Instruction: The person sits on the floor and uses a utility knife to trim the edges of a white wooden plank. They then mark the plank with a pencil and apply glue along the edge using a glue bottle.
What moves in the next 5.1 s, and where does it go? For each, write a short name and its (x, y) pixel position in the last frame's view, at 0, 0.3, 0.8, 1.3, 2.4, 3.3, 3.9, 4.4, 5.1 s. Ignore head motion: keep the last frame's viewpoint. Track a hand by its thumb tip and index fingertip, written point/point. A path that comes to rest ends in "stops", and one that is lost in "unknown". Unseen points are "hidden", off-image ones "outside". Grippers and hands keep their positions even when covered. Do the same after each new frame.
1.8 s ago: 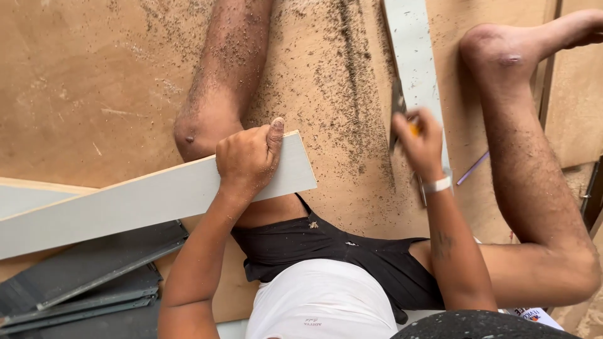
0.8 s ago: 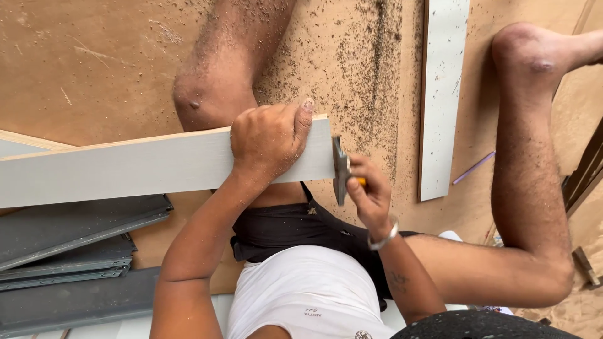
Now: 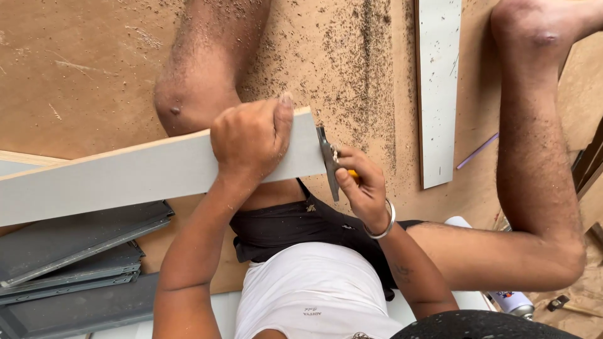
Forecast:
long white laminated plank: (141, 175) (144, 176) (149, 171) (151, 170) (155, 169) (161, 169) (173, 172) (179, 173) (149, 187)
small black hand plane with red handle: (331, 164) (327, 155) (335, 181) (335, 188) (327, 138) (362, 173) (371, 168) (375, 176) (376, 166)
left hand: (289, 104)/(280, 126) (294, 104)/(278, 131) (292, 101)/(277, 128) (292, 104)/(280, 127) (287, 103)/(272, 125) (287, 106)/(271, 129) (329, 176)/(317, 150) (338, 202)/(321, 194) (291, 179)/(266, 138)
right hand: (339, 174)/(331, 167) (334, 164)/(331, 167) (340, 186)/(338, 180) (339, 194)/(334, 190) (333, 138)/(325, 144) (385, 168)/(369, 167) (392, 155)/(361, 154) (384, 160)/(370, 156) (396, 161)/(379, 140)

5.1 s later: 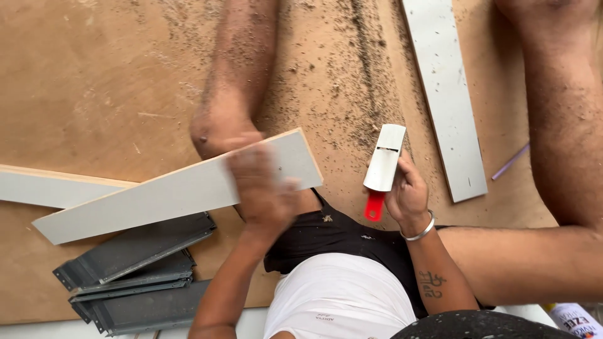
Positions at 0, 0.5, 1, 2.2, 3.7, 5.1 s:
long white laminated plank: (179, 193) (159, 210) (166, 209) (167, 206) (164, 205) (164, 201)
small black hand plane with red handle: (384, 164) (405, 158) (326, 162) (334, 194) (308, 121) (311, 141)
left hand: (293, 181)/(265, 147) (393, 240)/(401, 229) (279, 130)/(280, 150) (288, 132)/(283, 153) (276, 131)/(276, 149) (273, 124)/(274, 148)
right hand: (404, 157)/(384, 139) (422, 151)/(403, 148) (330, 164)/(333, 171) (335, 192)/(343, 204) (312, 122)/(316, 136) (313, 144)/(318, 151)

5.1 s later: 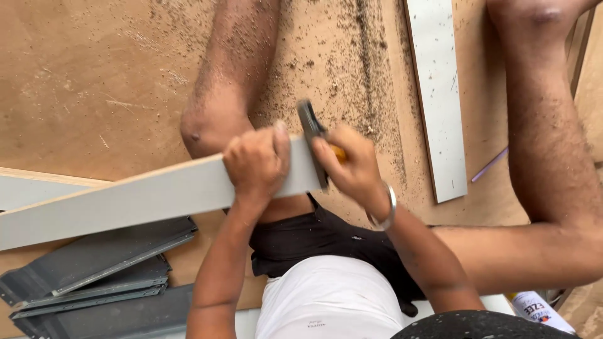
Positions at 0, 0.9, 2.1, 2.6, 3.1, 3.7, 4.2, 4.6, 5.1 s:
long white laminated plank: (151, 199) (152, 192) (153, 185) (152, 189) (150, 187) (164, 189) (157, 193) (158, 188) (149, 193)
small black hand plane with red handle: (315, 141) (307, 132) (329, 205) (326, 196) (325, 193) (317, 152) (298, 108) (325, 140) (304, 126)
right hand: (317, 145)/(320, 152) (311, 137)/(316, 144) (332, 211)/(332, 205) (327, 197)/(329, 195) (328, 197)/(328, 191) (321, 151)/(319, 152) (301, 109)/(300, 111) (331, 139)/(331, 150) (307, 132)/(309, 137)

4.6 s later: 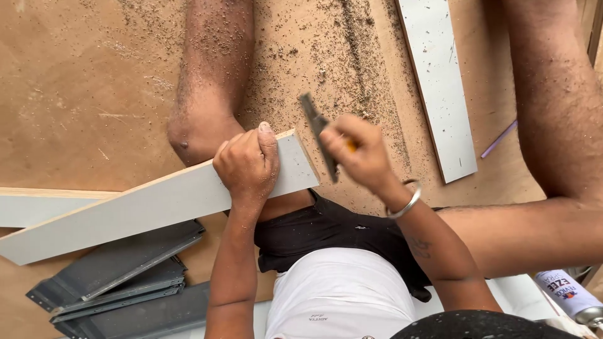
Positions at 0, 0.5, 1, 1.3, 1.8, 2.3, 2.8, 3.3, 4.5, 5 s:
long white laminated plank: (158, 203) (156, 206) (154, 207) (153, 211) (182, 195) (189, 191) (185, 191) (169, 197) (148, 216) (151, 233)
small black hand plane with red handle: (320, 136) (294, 124) (279, 97) (371, 137) (405, 131) (401, 128) (394, 127) (309, 165) (315, 119) (393, 140)
left hand: (265, 126)/(263, 148) (263, 126)/(265, 152) (261, 130)/(264, 149) (330, 150)/(293, 116) (289, 169)/(272, 139) (298, 186)/(281, 130) (298, 184)/(281, 133) (259, 126)/(262, 135) (268, 132)/(272, 144) (385, 218)/(381, 192)
right hand: (326, 134)/(328, 144) (298, 131)/(303, 134) (279, 91)/(288, 102) (378, 126)/(370, 143) (421, 116)/(406, 130) (412, 115)/(401, 128) (403, 117)/(393, 130) (312, 176)/(312, 166) (320, 115)/(316, 127) (406, 141)/(399, 151)

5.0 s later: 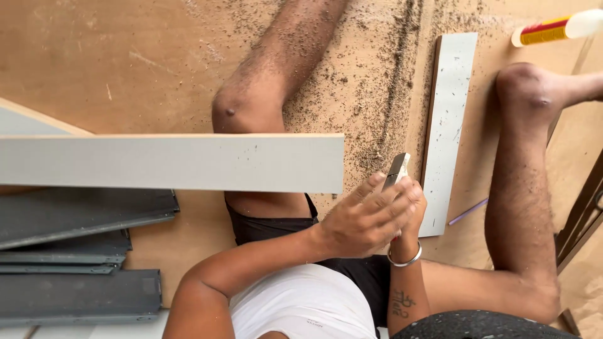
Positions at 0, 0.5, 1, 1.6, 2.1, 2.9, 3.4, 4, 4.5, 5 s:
long white laminated plank: (160, 162) (171, 160) (164, 159) (172, 160) (168, 161) (140, 150) outside outside (133, 158) (138, 153)
small black hand plane with red handle: (396, 175) (389, 178) (389, 178) (387, 178) (376, 171) (360, 176) (358, 173) (361, 161) (365, 166) (365, 167)
left hand: (395, 226)/(399, 203) (349, 153)/(339, 127) (348, 141)/(343, 121) (346, 155)/(340, 127) (214, 95)/(213, 84) (12, 156)/(33, 140) outside outside (90, 137)/(67, 152) (103, 136)/(90, 144)
right hand: (406, 180)/(397, 187) (403, 170)/(393, 180) (401, 169)/(389, 175) (400, 169)/(389, 174) (368, 174)/(377, 171) (350, 186)/(364, 179) (349, 187)/(361, 178) (350, 173)/(363, 165) (353, 178)/(367, 171) (353, 178)/(367, 170)

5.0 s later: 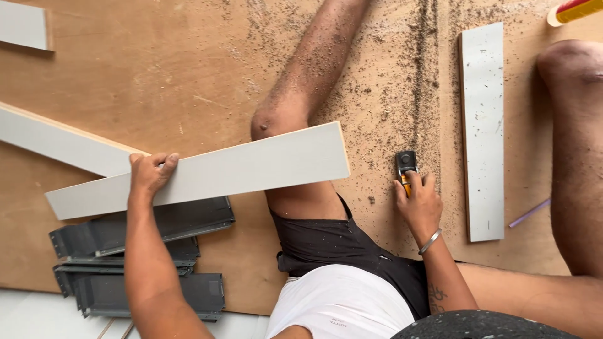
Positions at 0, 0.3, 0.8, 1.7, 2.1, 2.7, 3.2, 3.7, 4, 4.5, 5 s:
long white laminated plank: (203, 175) (201, 180) (191, 173) (195, 179) (200, 180) (207, 177) (201, 181) (197, 183) (177, 197) (179, 208) (200, 207)
small black hand plane with red handle: (407, 172) (407, 170) (392, 187) (350, 150) (350, 142) (358, 188) (367, 142) (384, 178) (379, 184) (374, 197) (388, 242)
left hand: (178, 158)/(168, 165) (177, 158)/(168, 166) (338, 156)/(318, 120) (327, 115)/(325, 113) (328, 117)/(326, 110) (327, 117)/(324, 109) (329, 123)/(323, 112) (345, 133)/(336, 141) (343, 136)/(333, 146) (342, 147)/(334, 151) (169, 207)/(160, 213)
right hand: (395, 184)/(410, 175) (397, 183)/(410, 176) (396, 187)/(391, 187) (358, 156)/(357, 160) (352, 148)/(355, 158) (359, 185)/(359, 193) (373, 139)/(373, 148) (377, 194)/(385, 184) (373, 192)/(383, 184) (370, 183)/(376, 166) (326, 179)/(323, 167)

